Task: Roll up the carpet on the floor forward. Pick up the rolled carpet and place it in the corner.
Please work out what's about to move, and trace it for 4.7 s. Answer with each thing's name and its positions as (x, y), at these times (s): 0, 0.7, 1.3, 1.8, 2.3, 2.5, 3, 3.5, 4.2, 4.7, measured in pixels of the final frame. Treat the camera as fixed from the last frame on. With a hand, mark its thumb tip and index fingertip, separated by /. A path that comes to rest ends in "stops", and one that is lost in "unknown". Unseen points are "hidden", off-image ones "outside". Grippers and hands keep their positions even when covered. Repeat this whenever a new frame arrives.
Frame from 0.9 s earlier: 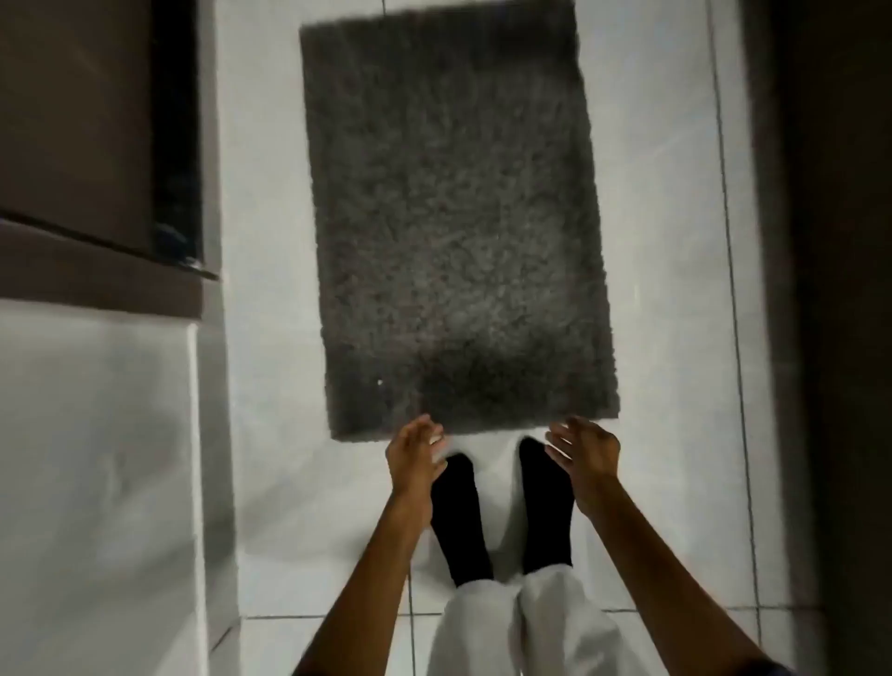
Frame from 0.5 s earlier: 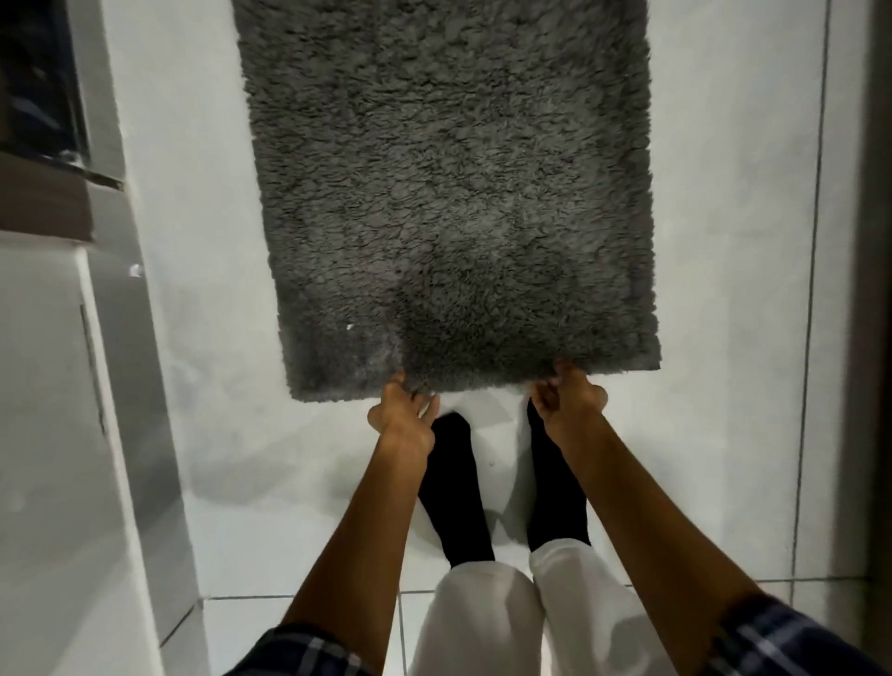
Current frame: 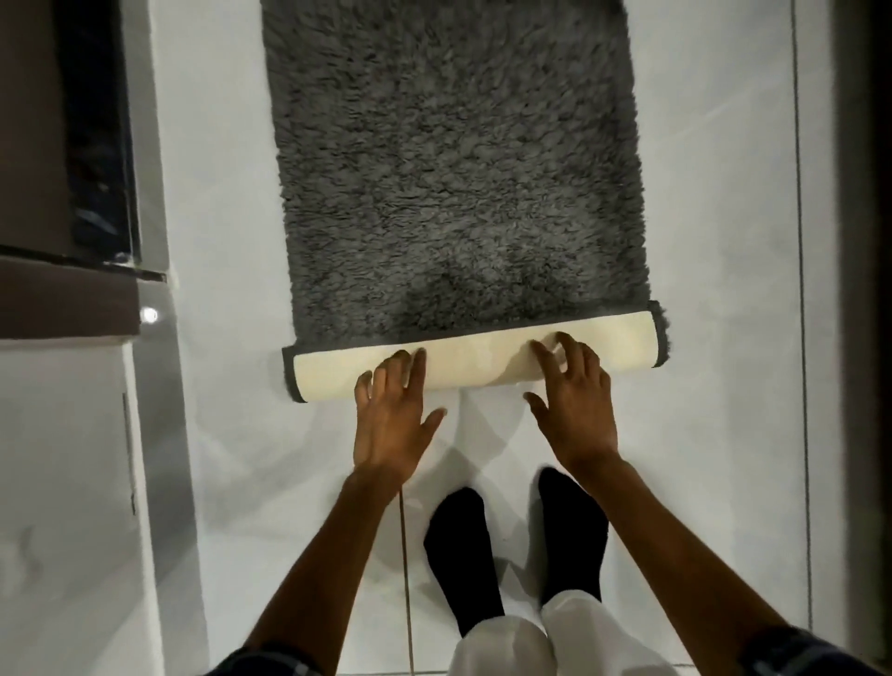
gray shag carpet with cream backing: (463, 202) (453, 154) (448, 113) (449, 58) outside outside outside outside outside outside
left hand: (439, 409)/(415, 355) (444, 315)/(412, 273) (457, 277)/(433, 219) (441, 82)/(403, 59) (439, 79)/(405, 32) outside outside outside outside outside
right hand: (530, 401)/(541, 350) (525, 263)/(545, 244) (474, 228)/(506, 179) (472, 159)/(500, 106) outside (448, 25)/(471, 3) outside outside outside outside

